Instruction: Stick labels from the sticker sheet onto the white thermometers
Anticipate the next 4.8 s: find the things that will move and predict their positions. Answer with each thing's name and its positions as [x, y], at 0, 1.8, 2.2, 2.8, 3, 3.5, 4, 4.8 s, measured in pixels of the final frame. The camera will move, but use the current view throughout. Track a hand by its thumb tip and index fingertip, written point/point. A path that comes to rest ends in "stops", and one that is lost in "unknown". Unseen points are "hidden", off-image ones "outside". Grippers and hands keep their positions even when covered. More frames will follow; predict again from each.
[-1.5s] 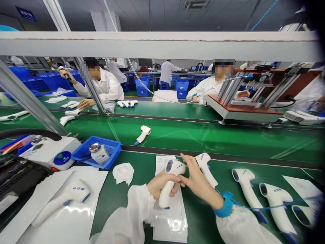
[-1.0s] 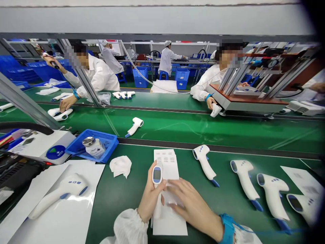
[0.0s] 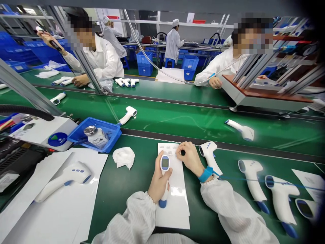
white and blue thermometer: [165, 176] hidden hidden [165, 178] [165, 180] [165, 176] [160, 169] [112, 110]
right hand: [178, 153]/[177, 155] [169, 158]/[170, 160] [168, 157]/[169, 159] [166, 155]/[165, 158] [166, 152]/[167, 156] [166, 166]/[164, 152] [158, 184]/[160, 159] unknown

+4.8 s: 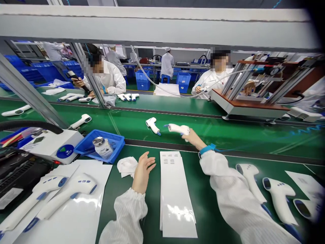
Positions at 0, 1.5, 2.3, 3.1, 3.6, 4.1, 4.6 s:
white and blue thermometer: hidden [168, 173] [169, 174] [169, 177] [168, 177] [168, 177] [165, 162]
left hand: [148, 155]/[150, 152] [173, 167]/[165, 153] [174, 170]/[166, 153] [170, 166]/[163, 155] [170, 166]/[163, 155] [167, 162]/[165, 155] [169, 162]/[163, 152]

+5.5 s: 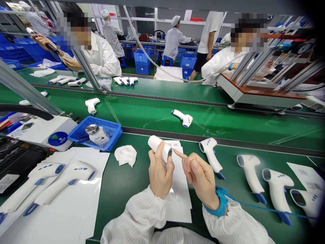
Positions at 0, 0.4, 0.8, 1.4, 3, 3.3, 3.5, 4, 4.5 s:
white and blue thermometer: [161, 150] [162, 151] [162, 152] [163, 153] [167, 104] stops
white and blue thermometer: [183, 118] [183, 118] [183, 118] [183, 118] [142, 111] [144, 130] [149, 157] [154, 148] [159, 147]
left hand: [167, 156]/[161, 142] [168, 157]/[162, 143] [168, 158]/[162, 143] [167, 156]/[160, 142] [146, 149]/[147, 144] [131, 150]/[118, 136] [159, 152]/[148, 138] [161, 143]/[153, 132] [164, 148]/[158, 133]
right hand: [192, 159]/[189, 174] [193, 161]/[190, 177] [193, 158]/[190, 173] [172, 157]/[169, 144] [144, 117]/[150, 110] [153, 129]/[148, 120] [164, 146]/[161, 140] [167, 146]/[165, 149] [168, 156]/[167, 158]

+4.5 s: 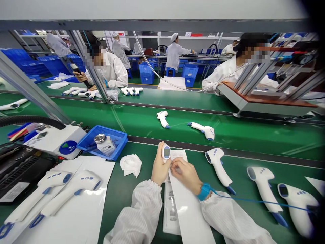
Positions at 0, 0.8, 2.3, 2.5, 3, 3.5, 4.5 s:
white and blue thermometer: [166, 157] [173, 182] [177, 185] [176, 186] [176, 186] [165, 183] [158, 173]
white and blue thermometer: [203, 129] [203, 129] [203, 129] [203, 129] [203, 129] [160, 124] [140, 171]
glossy white sticker sheet: [187, 197] [184, 205] stops
left hand: [169, 158]/[163, 142] [182, 176]/[171, 157] [183, 181]/[174, 161] [179, 176]/[172, 161] [177, 176]/[172, 162] [165, 170]/[160, 156] [162, 171]/[154, 154]
right hand: [174, 166]/[173, 169] [181, 183]/[182, 185] [180, 169]/[179, 171] [180, 169]/[179, 170] [177, 167]/[177, 167] [159, 129]/[166, 121] [161, 164]/[164, 167]

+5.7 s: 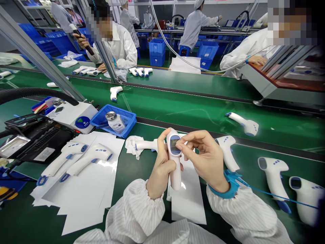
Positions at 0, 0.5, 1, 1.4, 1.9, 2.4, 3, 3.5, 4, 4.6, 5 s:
white and blue thermometer: [175, 156] [183, 159] [185, 160] [192, 163] [191, 164] [188, 164] [164, 114] [149, 98] stops
white and blue thermometer: [244, 123] [244, 123] [244, 123] [244, 123] [244, 123] [244, 123] [244, 123] [199, 113] [132, 186] hidden [153, 199]
glossy white sticker sheet: [187, 184] [187, 184] [187, 184] [187, 184] [187, 184] [187, 184] [187, 184] [187, 184] [189, 177] [119, 176] [111, 176]
left hand: [177, 165]/[171, 131] [180, 167]/[172, 132] [180, 168]/[173, 133] [182, 169]/[175, 133] [183, 156]/[175, 132] [182, 158]/[175, 135] [168, 130]/[156, 119] [157, 133]/[156, 126] [156, 161]/[151, 142] [82, 190]/[65, 163] [167, 170]/[152, 147]
right hand: [179, 145]/[185, 142] [182, 144]/[187, 142] [183, 145]/[188, 143] [185, 146]/[189, 145] [184, 148]/[189, 148] [184, 139]/[190, 131] [163, 127]/[165, 123] [199, 123]/[203, 115] [195, 172]/[205, 176] [125, 170]/[128, 165] [192, 158]/[191, 157]

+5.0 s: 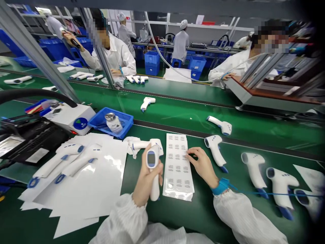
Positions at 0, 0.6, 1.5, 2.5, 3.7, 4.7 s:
white and blue thermometer: [153, 169] [182, 150] [181, 151] [182, 152] [183, 151] [187, 111]
left hand: [163, 161]/[149, 144] [185, 151]/[173, 137] [185, 155]/[177, 139] [183, 153]/[175, 139] [181, 152]/[175, 140] [180, 159]/[173, 139]
right hand: [185, 155]/[184, 154] [185, 152]/[184, 154] [182, 144]/[184, 145] [182, 143]/[183, 144] [182, 144]/[183, 142] [186, 119]/[190, 113]

